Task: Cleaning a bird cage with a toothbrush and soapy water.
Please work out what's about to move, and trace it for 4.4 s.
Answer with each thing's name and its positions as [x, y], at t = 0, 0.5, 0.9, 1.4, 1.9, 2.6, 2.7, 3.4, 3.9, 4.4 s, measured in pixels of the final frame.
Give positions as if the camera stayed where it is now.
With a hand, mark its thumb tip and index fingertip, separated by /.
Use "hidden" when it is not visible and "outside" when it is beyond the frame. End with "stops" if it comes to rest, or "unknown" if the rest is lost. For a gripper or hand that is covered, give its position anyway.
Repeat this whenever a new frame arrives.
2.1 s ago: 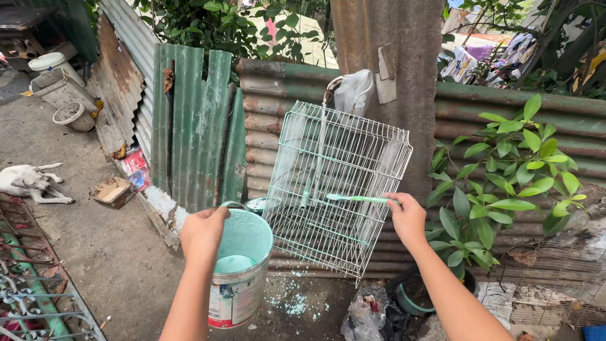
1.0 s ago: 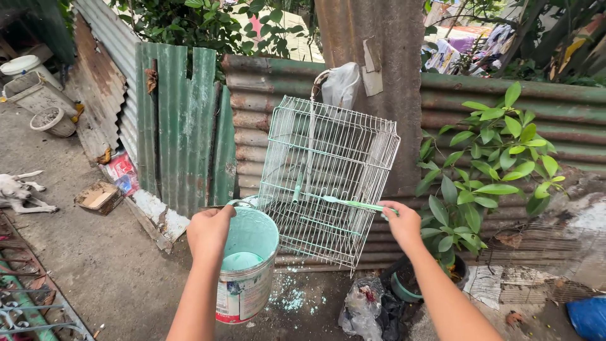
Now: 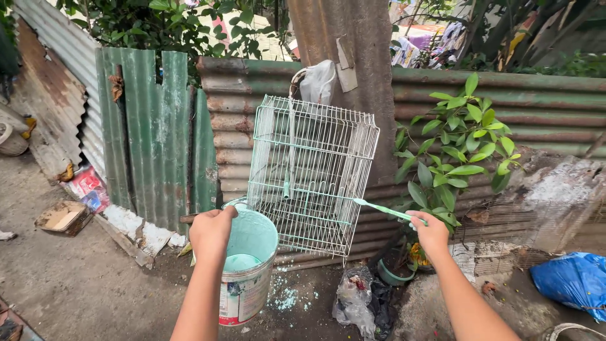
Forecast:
green toothbrush: [388, 211] [384, 219] [335, 216] [345, 221] [326, 235] [211, 299] [210, 310] outside outside outside
small pail with mint-green interior: [243, 268] [242, 267] [229, 270] [215, 274] [198, 280] [160, 318] [160, 325] outside outside outside
left hand: [233, 212]/[228, 219] [230, 211]/[227, 222] [218, 214]/[215, 221] [204, 219]/[202, 229] [181, 228]/[180, 236] [149, 299]/[148, 307] [157, 309]/[156, 314] outside outside outside
right hand: [411, 218]/[408, 212] [406, 227]/[404, 221] [357, 221]/[355, 215] [367, 231]/[364, 224] [348, 252]/[346, 246] [235, 293]/[228, 292] [233, 295]/[227, 294] outside outside outside

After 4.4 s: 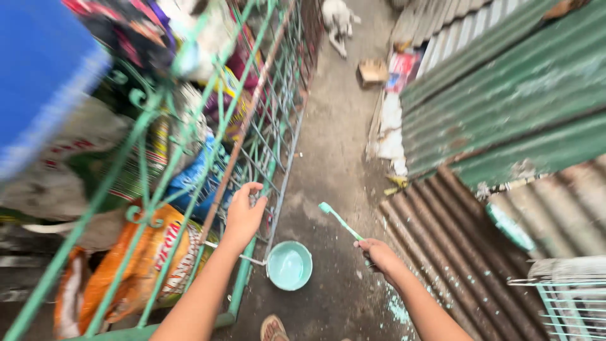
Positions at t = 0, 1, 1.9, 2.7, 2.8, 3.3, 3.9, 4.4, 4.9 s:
green toothbrush: [345, 225] outside outside outside outside [511, 155] [443, 245] [434, 271] [423, 242]
blue plastic container with red handle: [40, 81] outside outside [208, 6] [257, 29] [380, 193] [384, 260] [385, 276] [378, 273]
right hand: [358, 244]/[358, 249] outside/[120, 22] outside [312, 25]/[332, 15] [356, 45]/[360, 45] [451, 170]/[472, 166] [409, 245]/[420, 251] [406, 270]/[416, 277] [402, 249]/[410, 253]

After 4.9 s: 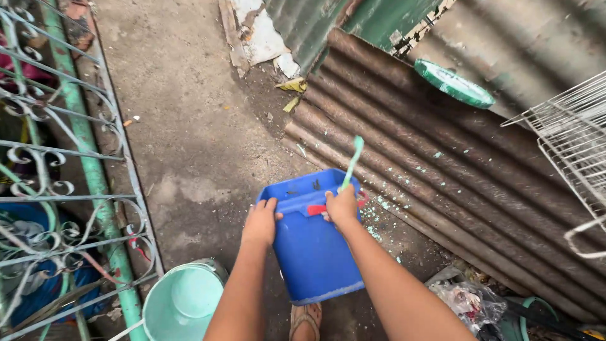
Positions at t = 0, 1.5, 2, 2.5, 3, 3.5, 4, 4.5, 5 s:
green toothbrush: [351, 166] [333, 188] [337, 202] [316, 184] [280, 171] [247, 207] [202, 242] [183, 266] [175, 272]
small pail with mint-green interior: [185, 303] [185, 303] [185, 303] [185, 303] [185, 303] [185, 303] [185, 303] [192, 311] [190, 315]
blue plastic container with red handle: [313, 237] [312, 264] [318, 230] [300, 237] [287, 232] [303, 243] stops
left hand: [280, 214]/[274, 198] [290, 192]/[282, 198] [280, 169]/[275, 176] [256, 183]/[254, 189] [221, 175]/[221, 171] [155, 265]/[149, 262] [124, 308]/[138, 319] [145, 321]/[159, 321] [153, 322]/[156, 323]
right hand: [327, 192]/[341, 189] [332, 226]/[342, 217] [340, 259]/[355, 230] [320, 253]/[329, 210] [279, 218]/[299, 195] [251, 243]/[272, 227] [210, 272]/[230, 254] [193, 297]/[213, 274] [185, 306]/[208, 283]

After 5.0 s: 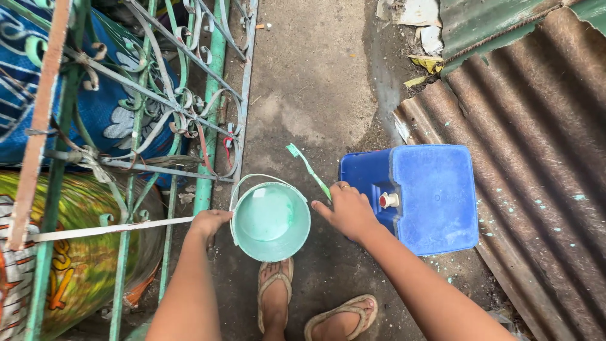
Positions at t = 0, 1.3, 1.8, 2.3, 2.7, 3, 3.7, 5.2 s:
green toothbrush: [312, 171] outside outside [537, 212] [490, 203] [492, 198] outside outside
small pail with mint-green interior: [271, 222] [586, 236] outside outside stops
left hand: [233, 212]/[232, 215] [509, 223]/[467, 206] outside/[591, 214] outside/[600, 152] outside outside outside unknown
right hand: [314, 205]/[332, 196] outside outside [554, 230]/[537, 216] [508, 221]/[494, 218] [510, 211]/[502, 209] outside unknown

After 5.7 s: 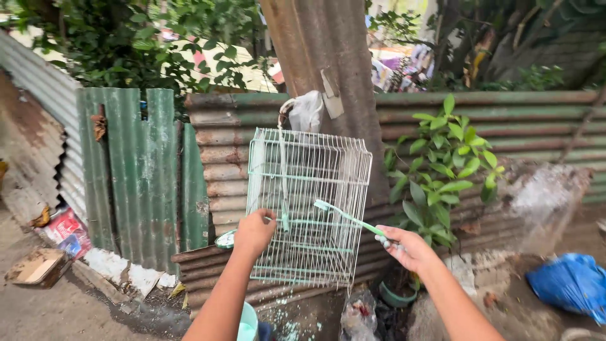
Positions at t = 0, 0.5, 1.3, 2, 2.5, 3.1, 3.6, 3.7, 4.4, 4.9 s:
green toothbrush: [352, 219] [351, 199] [344, 193] [340, 177] [340, 166] [330, 149] [322, 151] [324, 137] [310, 137] [313, 127]
white wire bird cage: [306, 208] [299, 213] [303, 210] [304, 212] [301, 212] [306, 206] [309, 200] stops
left hand: [275, 221]/[272, 218] [290, 231]/[275, 222] [284, 225]/[268, 229] [291, 226]/[271, 220] [290, 227]/[271, 219] [288, 225]/[280, 224] [288, 223]/[279, 224] [288, 223]/[279, 223] [288, 223]/[281, 225] [277, 206]/[271, 210]
right hand: [386, 230]/[378, 227] [379, 199]/[376, 195] [362, 191]/[366, 186] [359, 175]/[362, 171] [359, 162]/[362, 158] [351, 143]/[353, 140] [339, 141]/[341, 138] [342, 129]/[345, 126] [327, 127]/[328, 124] [331, 120]/[334, 119]

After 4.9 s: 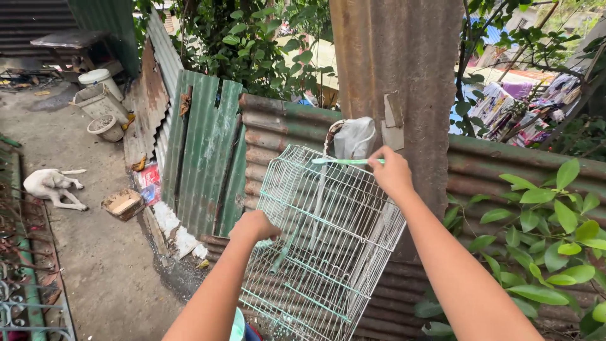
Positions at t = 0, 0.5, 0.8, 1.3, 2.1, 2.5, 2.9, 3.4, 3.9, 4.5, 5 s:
green toothbrush: [347, 162] [338, 176] [341, 174] [348, 160] [349, 166] [351, 174] [358, 180] [357, 186] [354, 202] [331, 236] [343, 230]
white wire bird cage: [322, 242] [320, 227] [320, 227] [324, 219] [317, 222] [315, 227] [312, 234] [309, 246] [304, 256] [312, 260] [312, 260]
left hand: [277, 237]/[270, 239] [260, 175]/[244, 167] [270, 150]/[260, 139] [297, 138]/[293, 134] [276, 136]/[275, 134] [278, 144]/[276, 141] [276, 156]/[274, 153] [272, 174]/[270, 170] [273, 192]/[270, 187] [333, 244]/[324, 252] [279, 255]/[267, 250]
right hand: [371, 160]/[375, 159] [361, 173]/[365, 173] [365, 173]/[368, 172] [369, 162]/[375, 162] [372, 168]/[379, 170] [375, 179]/[380, 180] [382, 184]/[387, 185] [381, 192]/[389, 192] [380, 210]/[385, 209] [351, 260]/[362, 261] [367, 250]/[364, 240]

